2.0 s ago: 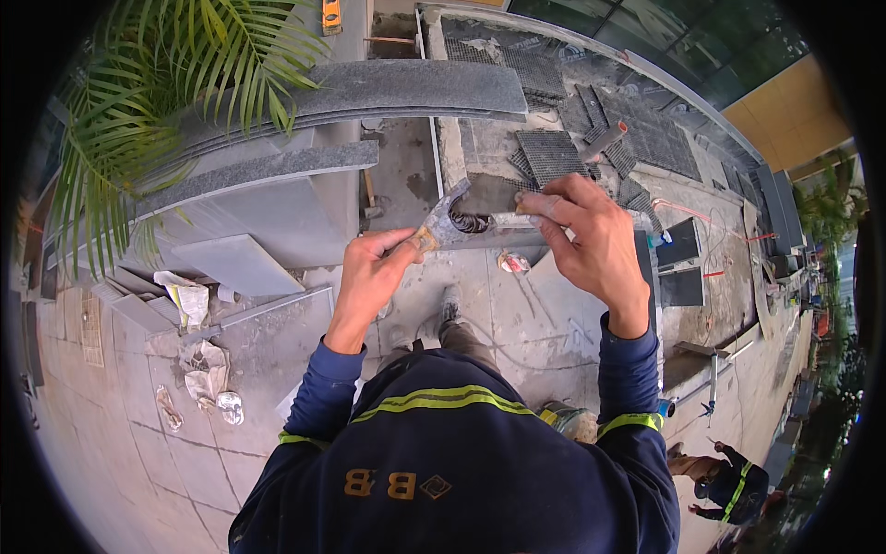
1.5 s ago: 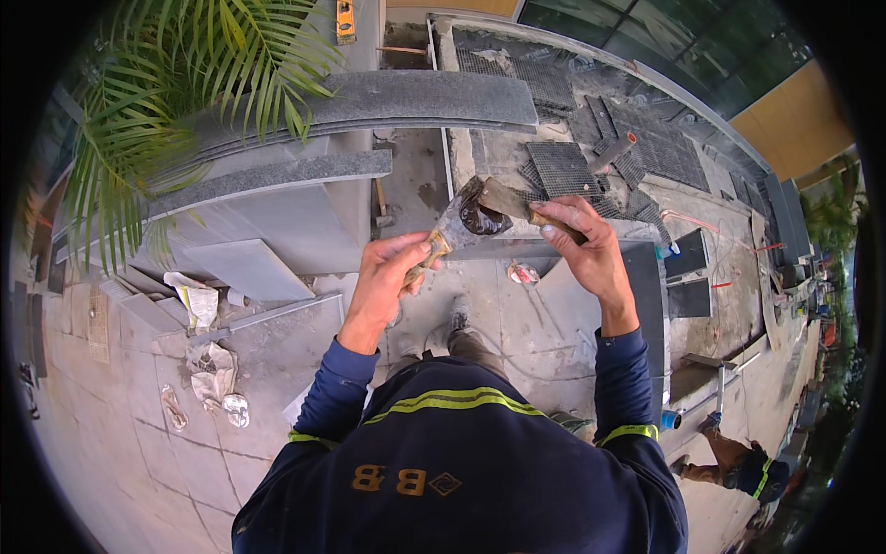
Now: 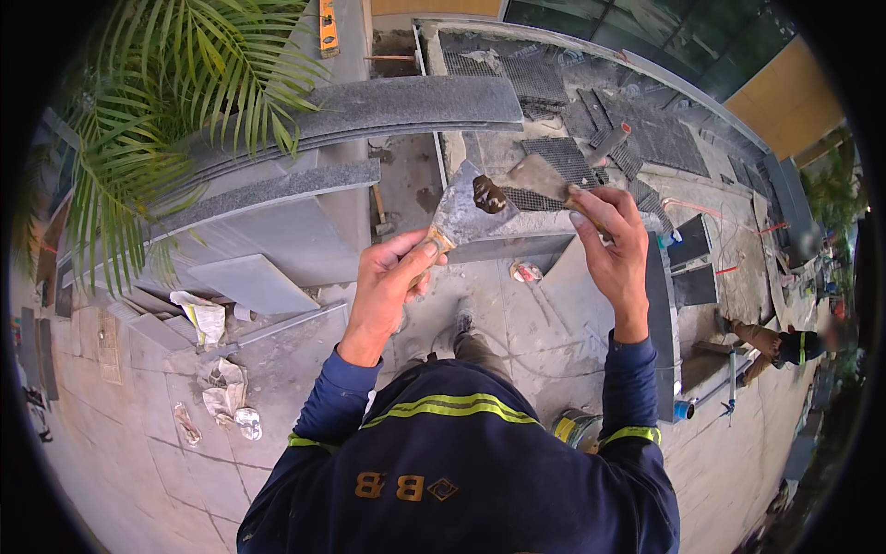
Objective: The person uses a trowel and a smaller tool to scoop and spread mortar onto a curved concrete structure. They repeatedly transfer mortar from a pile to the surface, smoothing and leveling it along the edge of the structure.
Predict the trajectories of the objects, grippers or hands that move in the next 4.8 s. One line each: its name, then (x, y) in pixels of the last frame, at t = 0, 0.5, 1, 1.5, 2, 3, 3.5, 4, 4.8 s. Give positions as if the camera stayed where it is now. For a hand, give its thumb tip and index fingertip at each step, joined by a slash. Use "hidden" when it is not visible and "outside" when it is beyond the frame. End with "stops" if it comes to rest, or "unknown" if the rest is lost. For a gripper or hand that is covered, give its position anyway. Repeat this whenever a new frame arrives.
wide putty knife with crusted wooden handle: (446, 231) (438, 239) (439, 246) (457, 256) (437, 207) (465, 276) (451, 317) (417, 316) (412, 283)
smaller putty knife with yellow handle: (569, 194) (539, 211) (538, 213) (548, 229) (562, 211) (551, 262) (561, 264) (550, 271) (533, 218)
left hand: (428, 246)/(438, 231) (429, 252)/(422, 239) (430, 261)/(429, 248) (444, 267)/(452, 258) (435, 232)/(431, 206) (448, 287)/(464, 270) (431, 330)/(447, 311) (403, 328)/(416, 318) (407, 298)/(408, 277)
right hand: (579, 219)/(578, 191) (563, 238)/(547, 214) (560, 241)/(543, 218) (571, 254)/(555, 226) (577, 229)/(567, 211) (562, 282)/(558, 260) (574, 279)/(568, 261) (553, 283)/(544, 271) (534, 228)/(527, 221)

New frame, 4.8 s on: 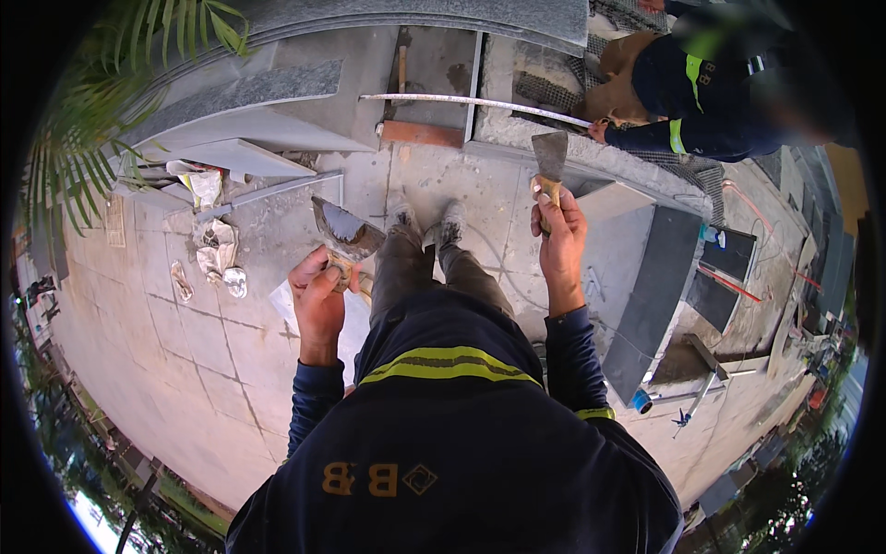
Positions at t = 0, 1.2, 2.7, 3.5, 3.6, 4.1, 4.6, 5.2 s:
wide putty knife with crusted wooden handle: (341, 253) (355, 194) (342, 199) (339, 201) (339, 190) (402, 84) (457, 136) (422, 181)
smaller putty knife with yellow handle: (550, 181) (524, 177) outside outside outside (481, 114) (500, 111) (532, 169)
left hand: (331, 273)/(338, 244) (336, 211)/(352, 187) (330, 228)/(340, 194) (326, 230)/(335, 199) (327, 221)/(337, 191) (400, 118)/(400, 90) (442, 165)/(440, 128) (398, 184)/(417, 168)
right hand: (544, 197)/(540, 181) (519, 191)/(519, 180) outside outside outside (505, 130)/(480, 135) (519, 134)/(488, 132) (547, 192)/(545, 155)

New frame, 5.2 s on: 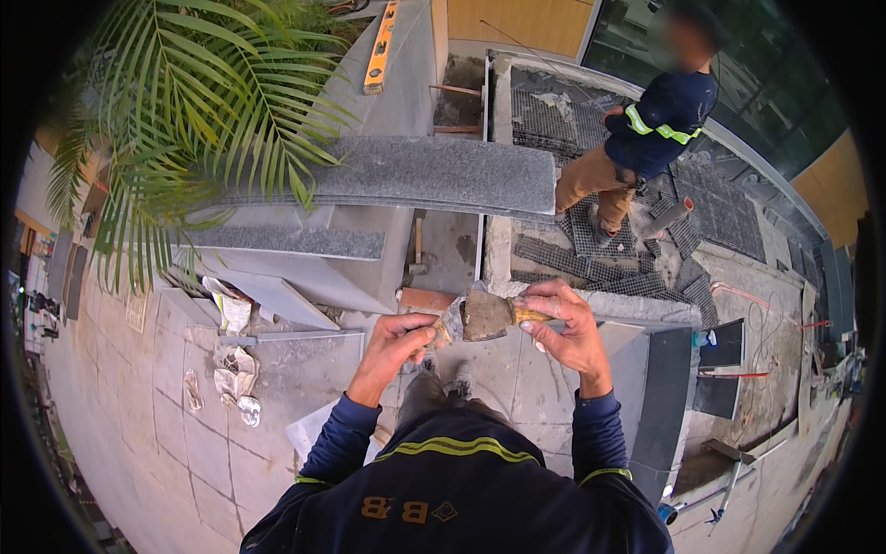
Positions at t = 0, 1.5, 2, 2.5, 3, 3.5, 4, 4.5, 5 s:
wide putty knife with crusted wooden handle: (444, 330) (444, 336) (444, 334) (443, 333) (441, 333) (415, 232) (453, 106) (467, 100) (467, 99)
smaller putty knife with yellow handle: (514, 313) (514, 316) (512, 314) (503, 317) (497, 327) (486, 289) (494, 242) (516, 236) (500, 236)
left hand: (429, 330)/(440, 321) (426, 340)/(443, 335) (426, 337)/(441, 333) (424, 339)/(441, 333) (421, 344)/(440, 330) (394, 240)/(412, 226) (440, 113)/(445, 109) (456, 105)/(461, 100) (455, 105)/(458, 100)
right hand: (525, 327)/(520, 302) (519, 334)/(519, 308) (517, 333)/(517, 307) (508, 334)/(506, 311) (500, 341)/(498, 320) (492, 302)/(487, 285) (492, 256)/(494, 239) (513, 249)/(518, 235) (496, 248)/(500, 234)

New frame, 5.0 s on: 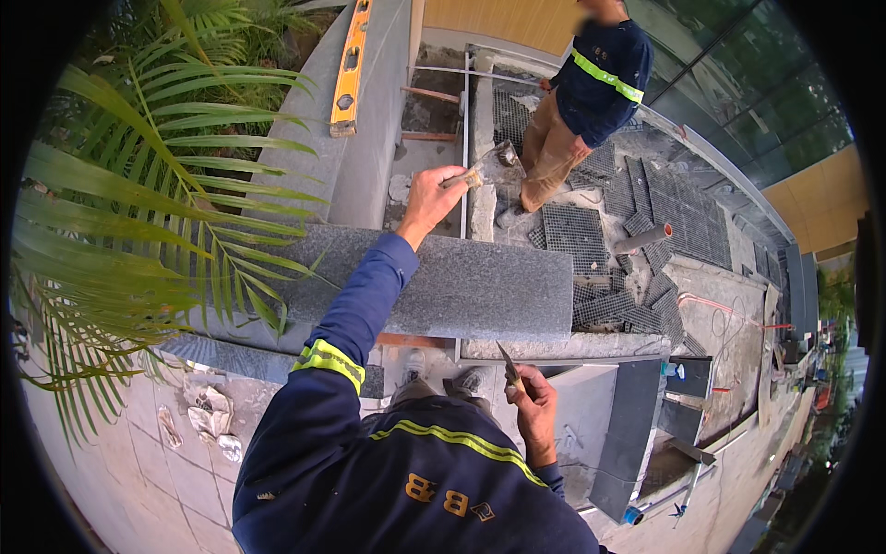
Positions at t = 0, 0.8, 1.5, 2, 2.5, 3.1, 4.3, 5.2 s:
wide putty knife with crusted wooden handle: (478, 173) (464, 167) (360, 146) (340, 169) (338, 167) (338, 168) (344, 166) (414, 484)
smaller putty knife with yellow handle: (514, 374) (502, 386) (494, 391) (482, 385) (478, 378) (479, 377) (492, 385) (598, 479)
left hand: (462, 183)/(464, 170) (451, 173)/(457, 166) (343, 158)/(355, 145) (326, 184)/(334, 170) (325, 184)/(332, 171) (326, 183)/(332, 170) (332, 184)/(333, 169) (408, 504)/(406, 479)
right hand: (510, 390)/(513, 371) (497, 402)/(499, 382) (493, 410)/(491, 391) (481, 400)/(481, 380) (479, 394)/(479, 374) (479, 395)/(478, 376) (493, 405)/(494, 383) (591, 491)/(590, 475)

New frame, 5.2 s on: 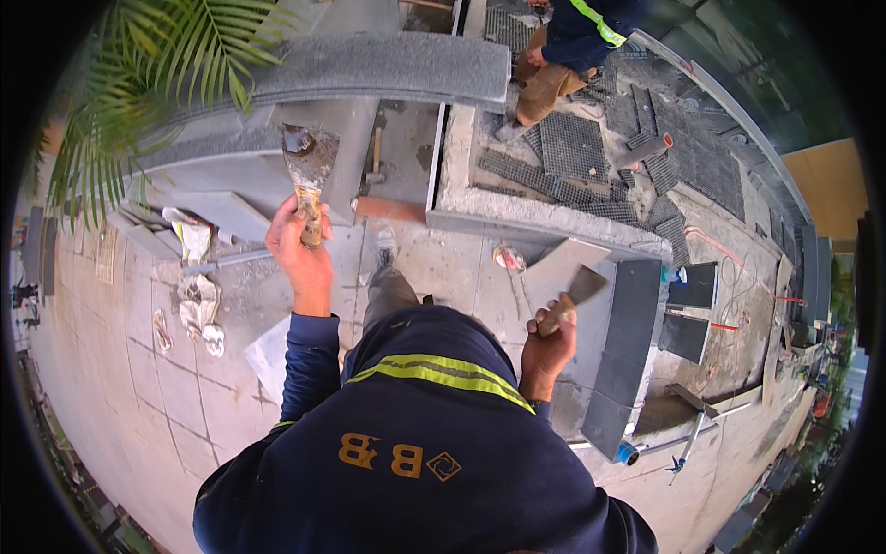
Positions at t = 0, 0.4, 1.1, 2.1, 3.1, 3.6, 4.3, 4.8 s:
wide putty knife with crusted wooden handle: (309, 194) (290, 252) (259, 343) (240, 321) (229, 314) (225, 313) (220, 343) (227, 302)
smaller putty knife with yellow handle: (568, 301) (573, 292) (409, 314) (410, 336) (404, 331) (397, 323) (352, 126) (425, 328)
left hand: (295, 216)/(303, 191) (280, 276)/(286, 248) (253, 356)/(256, 337) (234, 336)/(240, 322) (222, 328)/(228, 315) (219, 328)/(225, 315) (218, 356)/(221, 344) (220, 319)/(226, 305)
right hand: (559, 317)/(558, 297) (579, 307)/(567, 286) (420, 321)/(410, 319) (417, 348)/(409, 341) (413, 341)/(404, 344) (406, 334)/(398, 336) (362, 137)/(358, 138) (427, 338)/(425, 336)

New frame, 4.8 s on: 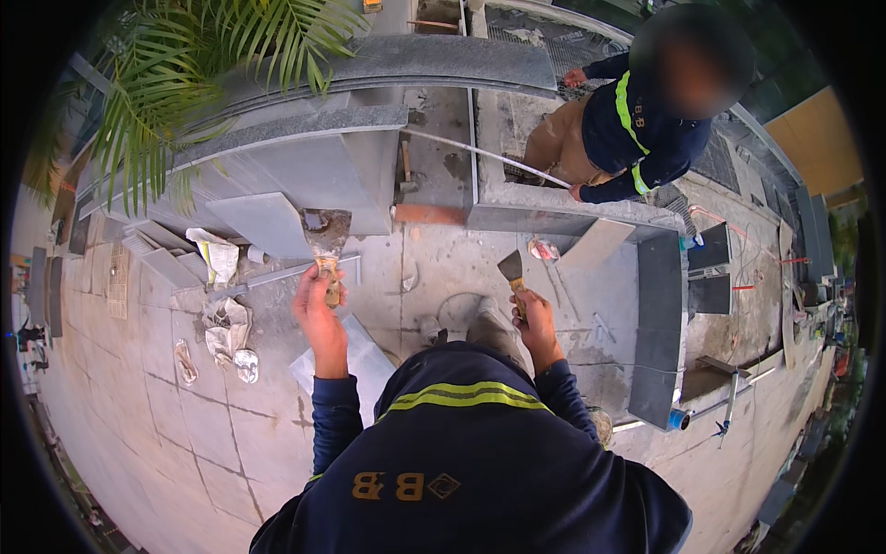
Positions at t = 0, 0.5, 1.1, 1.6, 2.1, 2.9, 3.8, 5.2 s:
wide putty knife with crusted wooden handle: (328, 258) (359, 251) (338, 262) (368, 205) (413, 167) (414, 164) (488, 105) (509, 100)
smaller putty knife with yellow handle: (516, 284) (516, 275) (496, 259) (505, 194) (525, 179) (518, 210) (526, 169) (547, 115)
left hand: (320, 276)/(323, 264) (351, 268)/(355, 256) (332, 278)/(336, 267) (364, 217)/(362, 211) (410, 178)/(409, 173) (413, 172)/(411, 168) (478, 110)/(480, 107) (509, 115)/(503, 103)
right hand: (520, 292)/(515, 292) (520, 286)/(514, 284) (501, 270)/(495, 272) (512, 202)/(509, 208) (529, 189)/(527, 193) (526, 217)/(522, 221) (534, 170)/(528, 182) (558, 123)/(547, 120)

